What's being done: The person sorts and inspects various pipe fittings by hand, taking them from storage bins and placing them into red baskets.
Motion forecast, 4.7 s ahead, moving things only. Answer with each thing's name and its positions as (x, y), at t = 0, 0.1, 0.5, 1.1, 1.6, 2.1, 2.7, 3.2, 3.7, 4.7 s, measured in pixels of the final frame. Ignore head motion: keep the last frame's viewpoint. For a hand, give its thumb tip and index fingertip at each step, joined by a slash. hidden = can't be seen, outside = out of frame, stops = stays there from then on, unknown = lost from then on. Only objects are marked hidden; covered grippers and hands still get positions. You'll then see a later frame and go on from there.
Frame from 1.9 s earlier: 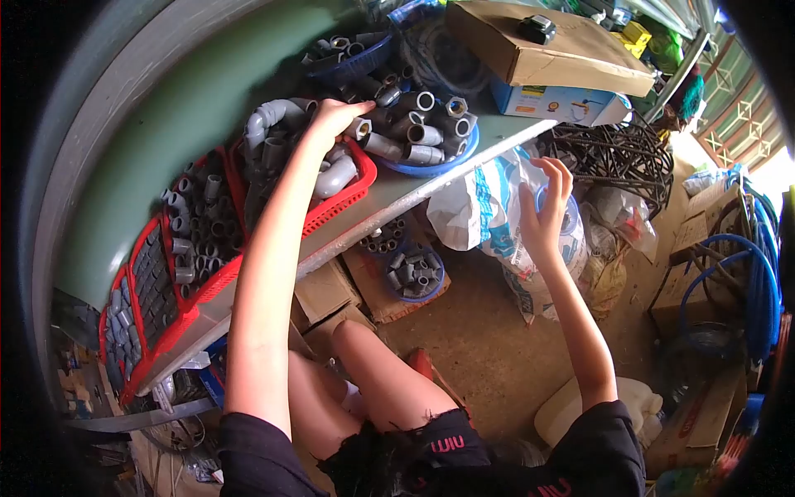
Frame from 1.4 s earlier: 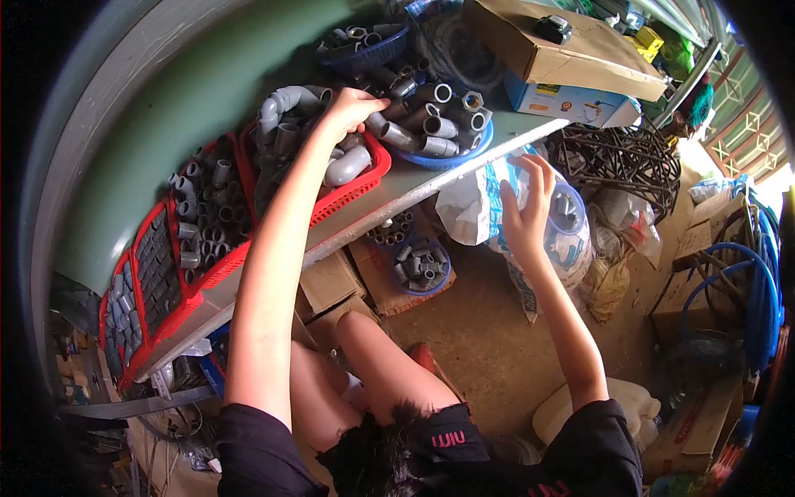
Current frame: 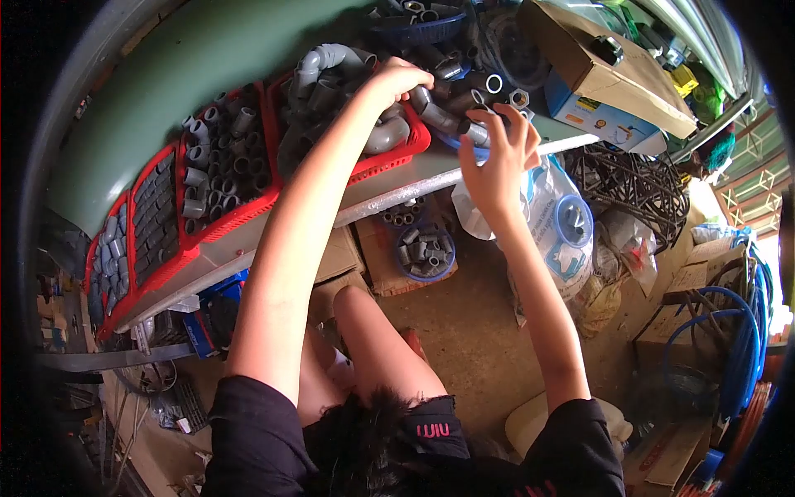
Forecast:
black cloth: hidden hidden hidden hidden hidden hidden (229, 318) (229, 318) (229, 318) (240, 363)
pair of gray pipe fittings: (420, 97) (420, 97) (421, 90) (421, 86) (421, 91) (403, 49) (219, 357) (194, 333) (197, 329) (196, 321)
left hand: (431, 84)/(429, 83) (432, 84)/(428, 85) (427, 74)/(426, 78) (423, 64)/(422, 76) (428, 68)/(425, 80) (383, 33)/(393, 35) (218, 358)/(211, 350) (188, 331)/(184, 330) (199, 333)/(191, 334) (202, 326)/(184, 323)
right hand: (468, 143)/(476, 117) (484, 144)/(491, 117) (502, 161)/(509, 134) (502, 176)/(508, 149) (511, 183)/(519, 157) (523, 189)/(532, 168) (372, 385)/(371, 364) (362, 385)/(363, 364) (221, 371)/(209, 358) (237, 365)/(232, 357)

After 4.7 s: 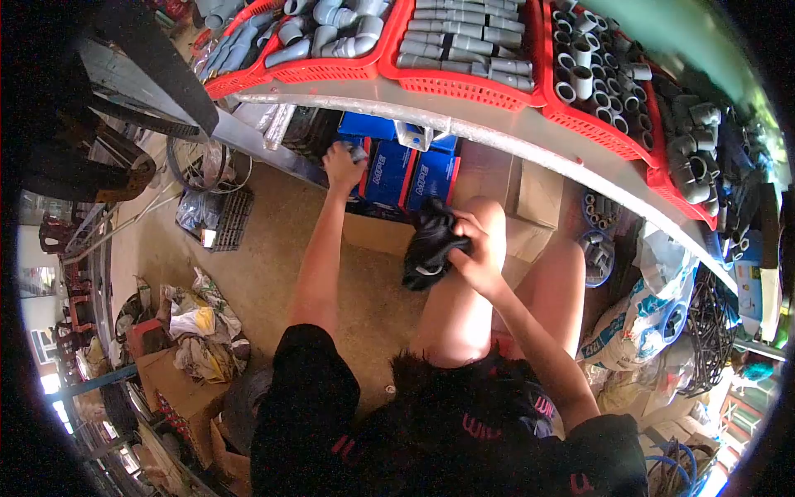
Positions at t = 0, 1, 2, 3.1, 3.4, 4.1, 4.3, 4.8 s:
black cloth: (430, 245) (464, 257) (662, 335) (730, 266) (578, 369) (571, 374) (583, 367) (577, 372)
pair of gray pipe fittings: (356, 154) hidden hidden (394, 157) stops
gray pipe coupling: hidden hidden hidden (750, 273) (637, 374) hidden hidden hidden
left hand: (362, 163)/(339, 146) (379, 159)/(385, 142) (486, 319)/(483, 283) (525, 340)/(524, 309) (586, 351)/(589, 326) (566, 364)/(587, 347) (574, 376)/(581, 375) (576, 334)/(585, 317)
right hand: (448, 250)/(452, 238) (485, 259)/(477, 244) (698, 330)/(686, 326) (743, 269)/(747, 263) (603, 361)/(618, 339) (566, 382)/(587, 366) (580, 372)/(595, 353) (553, 417)/(593, 386)

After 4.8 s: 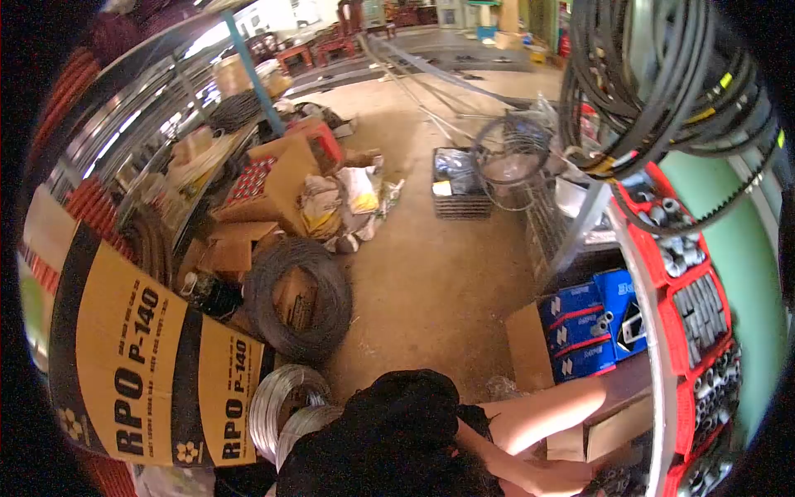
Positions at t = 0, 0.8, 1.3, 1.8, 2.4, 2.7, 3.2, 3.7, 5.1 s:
black cloth: outside outside (580, 460) outside hidden hidden outside outside outside
gray pipe coupling: hidden hidden hidden (583, 349) (588, 309) (594, 317) stops
left hand: (586, 490)/(593, 489) (584, 482)/(586, 478) (572, 454)/(579, 455) (590, 335)/(587, 338) (586, 316)/(590, 302) (575, 331)/(580, 310) (606, 447)/(624, 430) (574, 442)/(571, 444) (564, 450)/(564, 465)
right hand: (584, 491)/(610, 493) (592, 490)/(605, 486) (572, 457)/(596, 451) outside unknown

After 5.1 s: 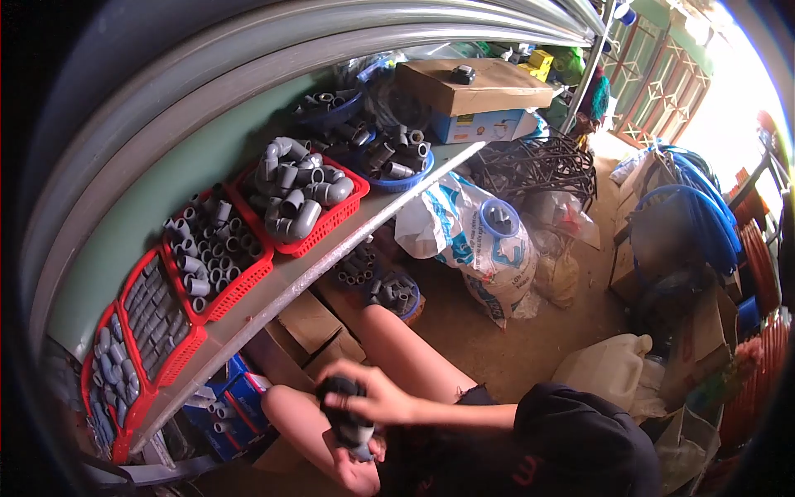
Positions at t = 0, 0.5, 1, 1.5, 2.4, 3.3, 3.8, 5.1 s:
black cloth: (344, 404) (337, 426) (331, 429) (366, 387) (402, 171) (362, 416) (363, 422) (332, 452)
gray pipe coupling: (360, 449) (368, 446) (272, 455) (221, 451) (212, 436) stops
gray pipe coupling: hidden hidden hidden hidden hidden (331, 400) (331, 422) hidden
left hand: (330, 454)/(344, 435) (336, 434)/(336, 419) (329, 435)/(336, 420) (212, 451)/(216, 450) (268, 473)/(253, 472) (332, 401)/(342, 394) (336, 416)/(355, 419) (307, 434)/(318, 424)
right hand: (329, 401)/(323, 383) (337, 437)/(318, 410) (340, 441)/(319, 424) (358, 385)/(352, 361) (391, 179)/(398, 159) (355, 421)/(344, 397) (358, 424)/(342, 409) (333, 465)/(308, 445)

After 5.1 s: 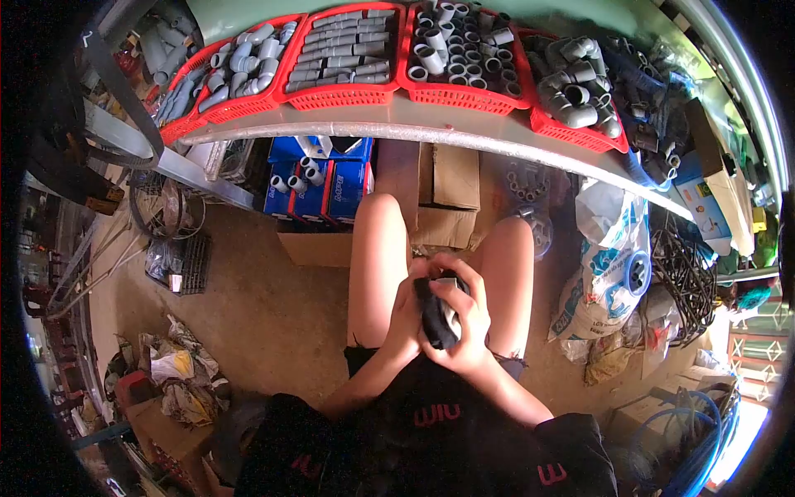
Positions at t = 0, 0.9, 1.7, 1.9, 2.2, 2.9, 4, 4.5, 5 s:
black cloth: (439, 311) (481, 268) (475, 269) (538, 277) (529, 290) (648, 221) (523, 292) (527, 253) (504, 310)
gray pipe coupling: hidden (443, 321) (427, 319) (321, 242) (301, 202) (304, 190) stops
left hand: (412, 268)/(441, 271) (418, 288)/(461, 291) (407, 273)/(452, 292) (309, 227)/(329, 222) (308, 196)/(300, 189) (313, 189)/(300, 187) (487, 289)/(499, 285) (476, 320)/(484, 320) (450, 312)/(471, 317)
right hand: (416, 320)/(429, 285) (462, 268)/(489, 238) (467, 263)/(481, 241) (554, 254)/(549, 245) (531, 283)/(546, 265) (636, 220)/(649, 213) (507, 294)/(524, 274) (516, 253)/(537, 230) (485, 304)/(514, 289)

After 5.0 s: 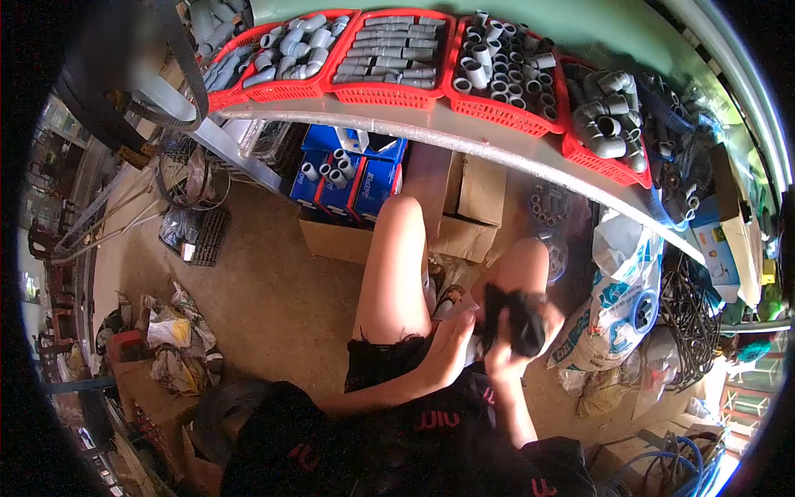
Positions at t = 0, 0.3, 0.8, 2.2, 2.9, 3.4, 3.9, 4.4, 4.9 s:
black cloth: (515, 321) (517, 319) (530, 282) (500, 298) (536, 318) (689, 240) (694, 187) (549, 282) (474, 295)
gray pipe coupling: (473, 348) (452, 307) (483, 331) (388, 288) (304, 175) (306, 172) stops
gray fitting with brass thread: hidden hidden hidden hidden hidden hidden hidden (523, 259) (451, 301)
left hand: (463, 316)/(482, 324) (456, 286)/(457, 288) (483, 299)/(497, 302) (384, 269)/(399, 274) (312, 182)/(299, 176) (312, 178)/(300, 168) (314, 228)/(307, 223) (522, 282)/(524, 240) (460, 315)/(461, 285)
right hand: (499, 313)/(528, 302) (504, 336)/(533, 295) (515, 281)/(533, 262) (498, 289)/(507, 275) (537, 302)/(544, 298) (684, 218)/(692, 224) (686, 191)/(702, 185) (524, 291)/(563, 243) (471, 272)/(483, 261)

